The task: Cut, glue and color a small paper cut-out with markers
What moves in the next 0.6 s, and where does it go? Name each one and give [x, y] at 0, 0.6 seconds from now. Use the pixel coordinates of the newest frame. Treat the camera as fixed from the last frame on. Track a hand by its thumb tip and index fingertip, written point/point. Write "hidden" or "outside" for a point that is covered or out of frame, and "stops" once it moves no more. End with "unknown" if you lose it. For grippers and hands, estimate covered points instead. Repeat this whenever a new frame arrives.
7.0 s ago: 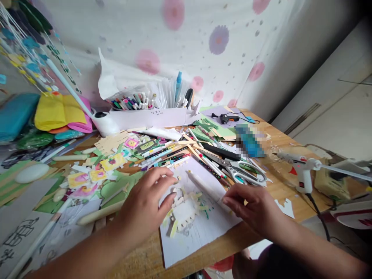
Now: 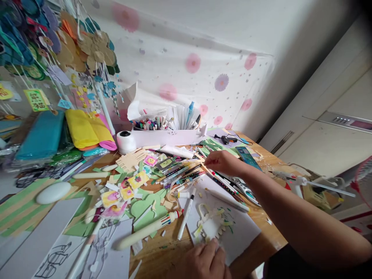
right hand: [207, 167]/[204, 169] [197, 193]/[193, 197]

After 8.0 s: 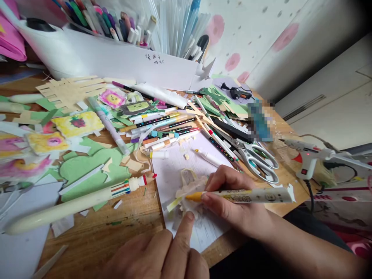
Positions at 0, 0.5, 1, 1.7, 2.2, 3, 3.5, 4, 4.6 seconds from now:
thick yellow marker: [241, 196] [245, 194] [241, 198] [274, 217] [275, 195] [255, 218] [275, 194] [255, 218] [234, 205]
translucent marker cap: hidden hidden hidden hidden hidden hidden [192, 253] [186, 245] [178, 225]
left hand: [184, 246]/[182, 263] [176, 247]/[180, 266] unknown
right hand: [202, 198]/[215, 200] [203, 199]/[216, 201] [202, 202]/[215, 202] [226, 217]/[246, 227] [239, 190]/[249, 192] [224, 216]/[231, 216] [261, 195]/[256, 195] [237, 234]/[228, 213] [201, 232]/[204, 211]

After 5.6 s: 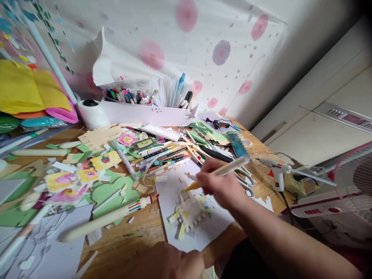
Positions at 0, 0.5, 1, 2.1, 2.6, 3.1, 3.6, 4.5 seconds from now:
thick yellow marker: [220, 172] [192, 185] [192, 182] [203, 177] [210, 185] [219, 194] [192, 196] [195, 191]
right hand: [198, 170]/[207, 175] [170, 191]/[180, 197] [170, 189]/[181, 195] [184, 179]/[191, 189] unknown

